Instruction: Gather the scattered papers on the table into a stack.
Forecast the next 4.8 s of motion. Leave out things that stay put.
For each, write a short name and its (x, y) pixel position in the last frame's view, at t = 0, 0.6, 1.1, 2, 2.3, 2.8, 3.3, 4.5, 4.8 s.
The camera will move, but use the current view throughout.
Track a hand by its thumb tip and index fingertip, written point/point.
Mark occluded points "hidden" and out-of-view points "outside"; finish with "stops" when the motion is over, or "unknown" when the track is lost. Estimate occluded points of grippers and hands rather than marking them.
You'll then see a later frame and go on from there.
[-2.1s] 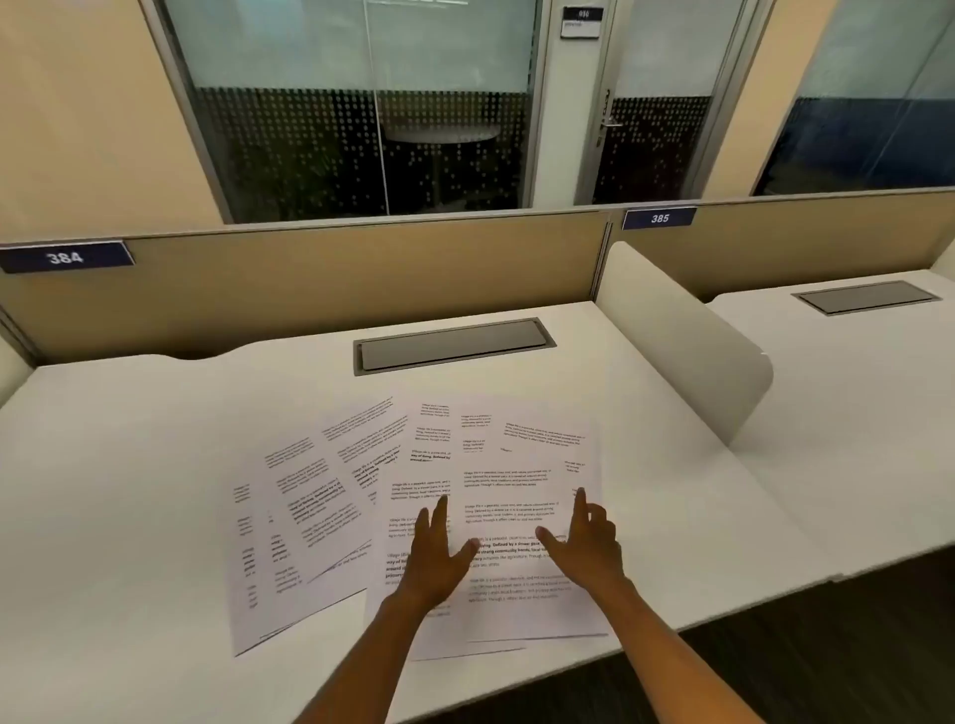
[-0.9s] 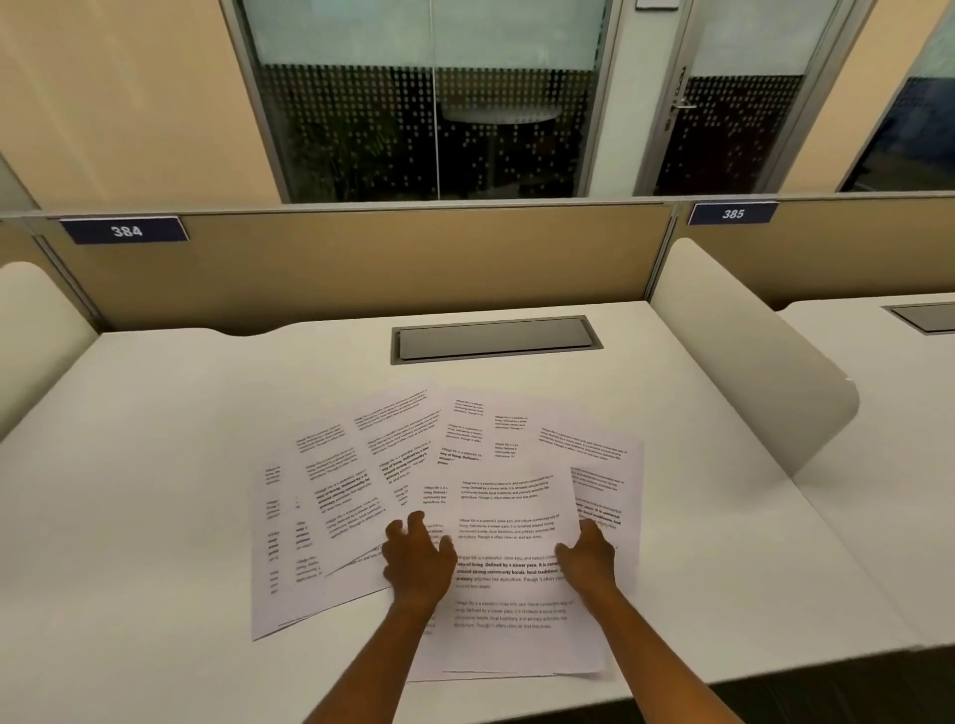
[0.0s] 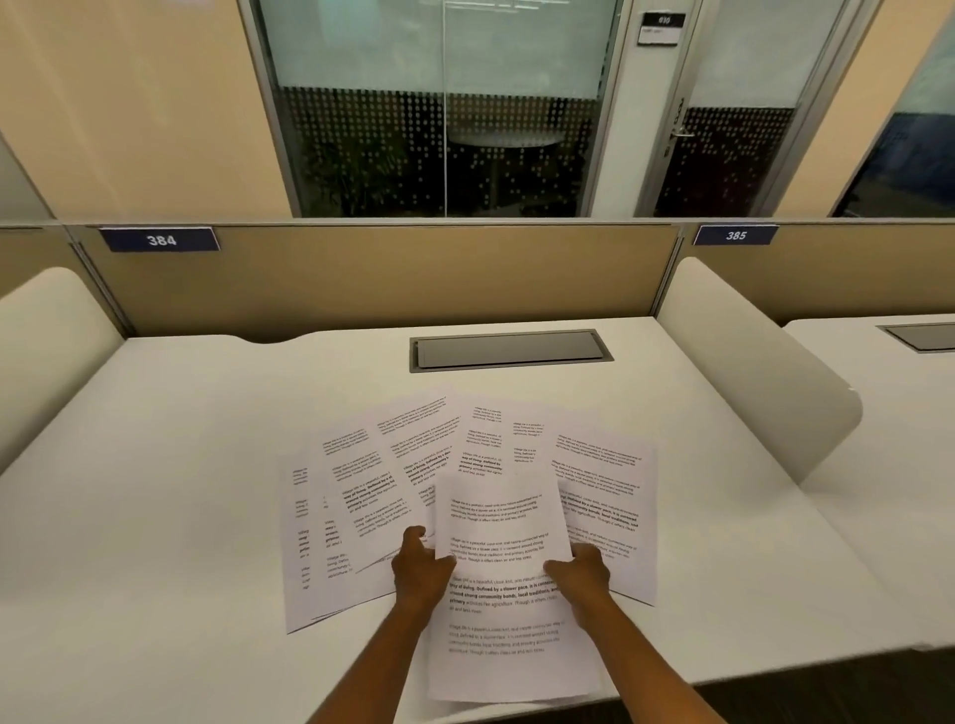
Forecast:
stack of printed white papers: (501, 575) (572, 552) (595, 509) (560, 490) (552, 487) (519, 478) (507, 478) (449, 478) (428, 492)
left hand: (455, 558)/(428, 533) (516, 549)/(497, 524) (539, 484)/(522, 468) (532, 462)/(507, 455) (522, 453)/(491, 453) (489, 460)/(468, 443) (486, 463)/(462, 452) (414, 472)/(408, 461) (381, 490)/(374, 489)
right hand: (550, 570)/(549, 555) (624, 557)/(622, 544) (645, 515)/(657, 514) (604, 474)/(619, 479) (596, 470)/(605, 476) (558, 460)/(571, 460) (543, 459)/(559, 458) (484, 456)/(498, 445) (457, 465)/(475, 445)

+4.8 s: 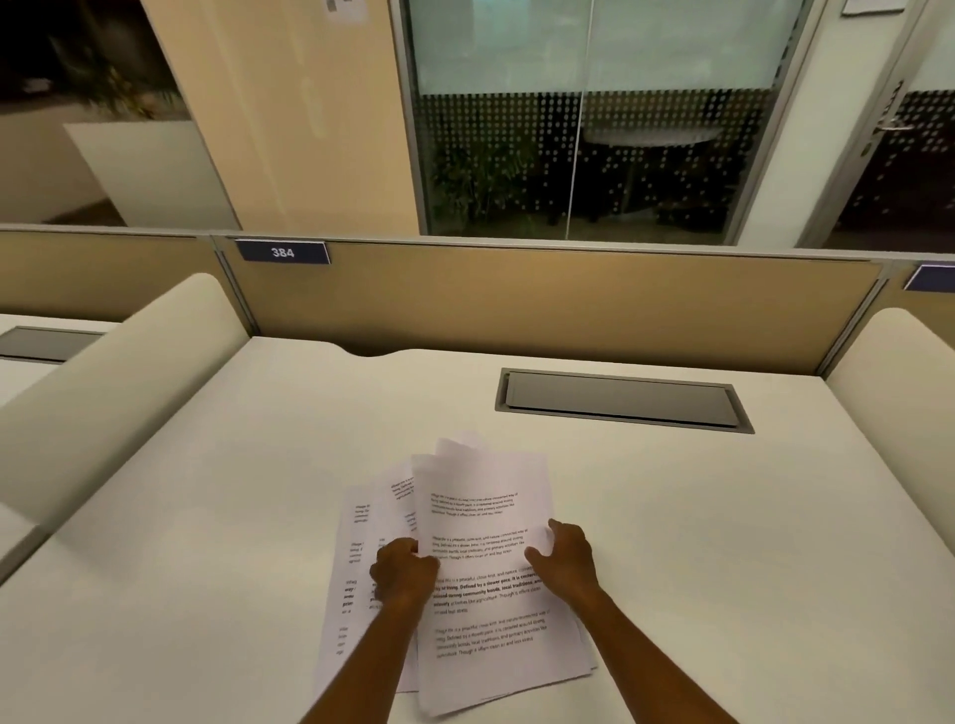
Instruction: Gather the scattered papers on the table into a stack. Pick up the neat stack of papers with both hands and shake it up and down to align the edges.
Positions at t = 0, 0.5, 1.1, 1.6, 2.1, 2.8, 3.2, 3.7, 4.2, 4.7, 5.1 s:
stack of printed white papers: (486, 570) (471, 577) (446, 579) (457, 574) (453, 567) (436, 574) (430, 582) (448, 527) (525, 442) (535, 461) (534, 470)
left hand: (434, 558)/(428, 553) (391, 563)/(363, 568) (401, 544)/(373, 542) (412, 529)/(382, 533) (416, 525)/(384, 533) (412, 531)/(369, 537) (378, 558)/(369, 543) (397, 500)/(392, 485) (478, 443)/(468, 432) (491, 459)/(478, 438) (489, 450)/(478, 433)
right hand: (525, 547)/(551, 521) (504, 553)/(541, 518) (493, 546)/(529, 521) (491, 532)/(536, 520) (481, 517)/(518, 528) (473, 524)/(509, 533) (473, 540)/(494, 539) (494, 518)/(528, 492) (587, 450)/(594, 435) (594, 472)/(608, 450) (587, 476)/(605, 460)

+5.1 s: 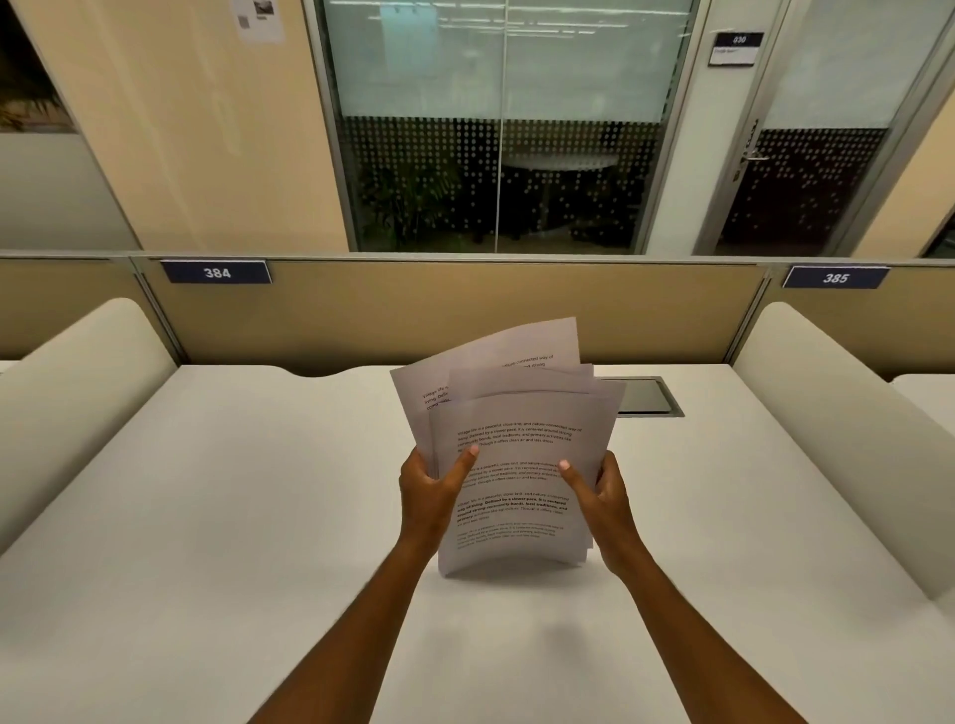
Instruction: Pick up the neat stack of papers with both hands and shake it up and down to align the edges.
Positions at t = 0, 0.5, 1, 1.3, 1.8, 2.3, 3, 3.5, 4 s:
stack of printed white papers: (513, 463) (516, 473) (521, 475) (523, 483) (520, 485) (520, 484) (519, 464) (529, 477) (528, 463)
left hand: (473, 447)/(458, 434) (447, 403)/(461, 425) (444, 381)/(450, 421) (462, 389)/(458, 417) (455, 399)/(466, 424) (492, 425)/(459, 416) (473, 398)/(461, 399) (485, 454)/(474, 433) (479, 449)/(480, 436)
right hand: (562, 462)/(574, 446) (608, 423)/(585, 426) (624, 391)/(598, 419) (602, 381)/(608, 406) (608, 410)/(584, 432) (580, 407)/(594, 412) (556, 433)/(574, 411) (565, 457)/(580, 436) (566, 463)/(577, 440)

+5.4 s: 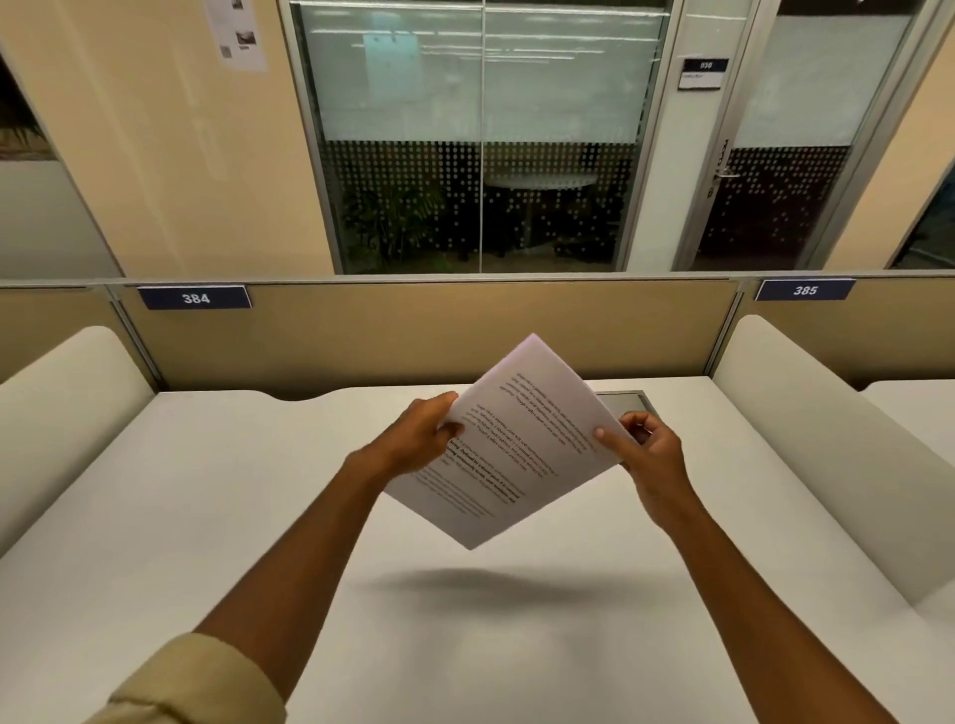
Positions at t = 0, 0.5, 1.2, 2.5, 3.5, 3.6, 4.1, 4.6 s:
stack of printed white papers: (507, 443) (522, 473) (523, 511) (507, 514) (527, 457) (530, 459) (535, 472) (522, 477)
left hand: (457, 423)/(470, 418) (498, 426)/(496, 427) (436, 501)/(444, 494) (427, 529)/(425, 511) (486, 398)/(489, 395) (488, 400)/(491, 398) (468, 433)/(457, 422) (462, 476)/(466, 461)
right hand: (597, 433)/(615, 429) (588, 443)/(587, 437) (598, 497)/(596, 485) (574, 526)/(579, 507) (546, 433)/(552, 417) (550, 434)/(554, 423) (566, 444)/(566, 434) (562, 457)/(566, 447)

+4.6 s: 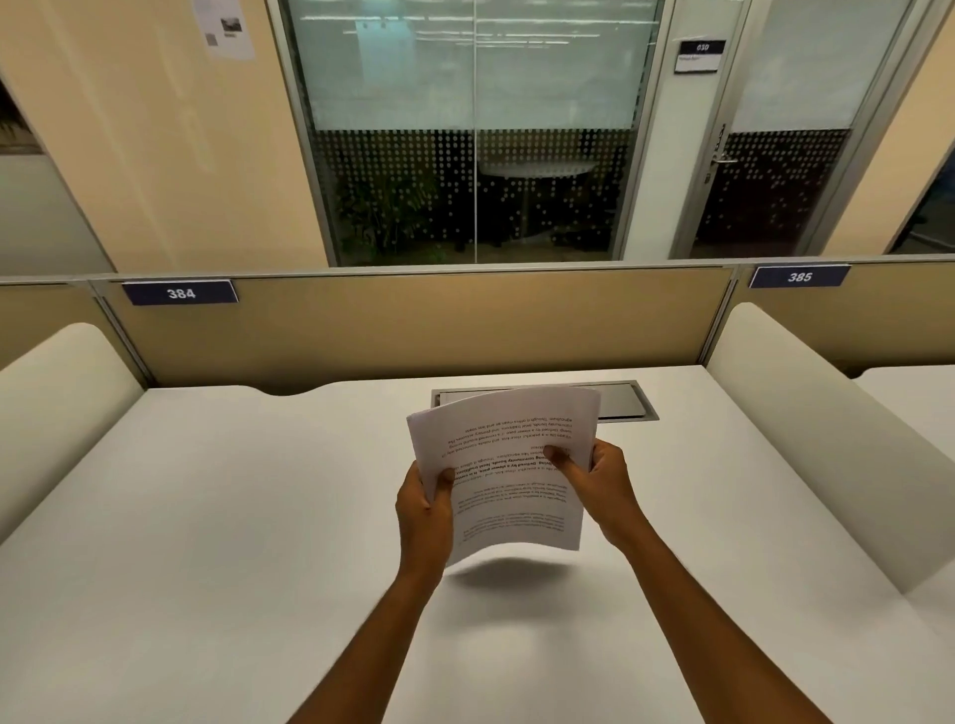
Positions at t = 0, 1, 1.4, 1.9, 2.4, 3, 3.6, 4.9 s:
stack of printed white papers: (507, 470) (498, 490) (500, 465) (487, 442) (509, 472) (502, 471) (492, 512) (496, 447)
left hand: (447, 470)/(450, 456) (442, 516)/(442, 493) (439, 474)/(447, 457) (437, 405)/(439, 409) (439, 434)/(416, 425) (427, 485)/(430, 472) (421, 538)/(412, 518) (422, 427)/(426, 416)
right hand: (548, 450)/(552, 440) (537, 492)/(543, 472) (543, 469)/(550, 454) (573, 443)/(578, 426) (575, 445)/(575, 440) (572, 469)/(572, 460) (558, 514)/(565, 497) (584, 453)/(591, 439)

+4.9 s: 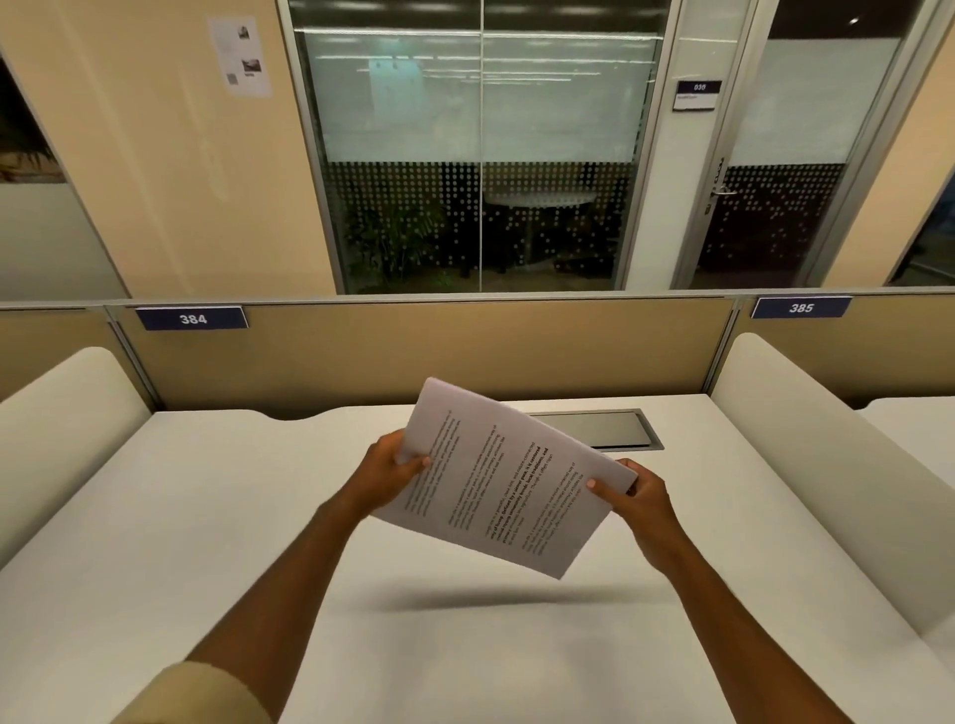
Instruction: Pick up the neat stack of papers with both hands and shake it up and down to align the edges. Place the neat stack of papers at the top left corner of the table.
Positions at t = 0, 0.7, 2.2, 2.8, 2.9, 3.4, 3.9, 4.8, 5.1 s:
stack of printed white papers: (500, 478) (500, 455) (516, 505) (445, 518) (423, 522) (291, 517) (191, 508) (157, 461) (154, 457)
left hand: (426, 457)/(431, 445) (466, 387)/(470, 380) (453, 534)/(455, 530) (383, 552)/(381, 551) (361, 555)/(360, 554) (226, 544)/(230, 542) (130, 524)/(131, 523) (95, 473)/(102, 475) (84, 473)/(101, 474)
right hand: (589, 484)/(596, 470) (566, 466)/(560, 460) (589, 521)/(580, 513) (514, 525)/(510, 517) (493, 526)/(489, 519) (354, 533)/(356, 528) (239, 523)/(246, 519) (194, 470)/(197, 470) (188, 465)/(192, 475)

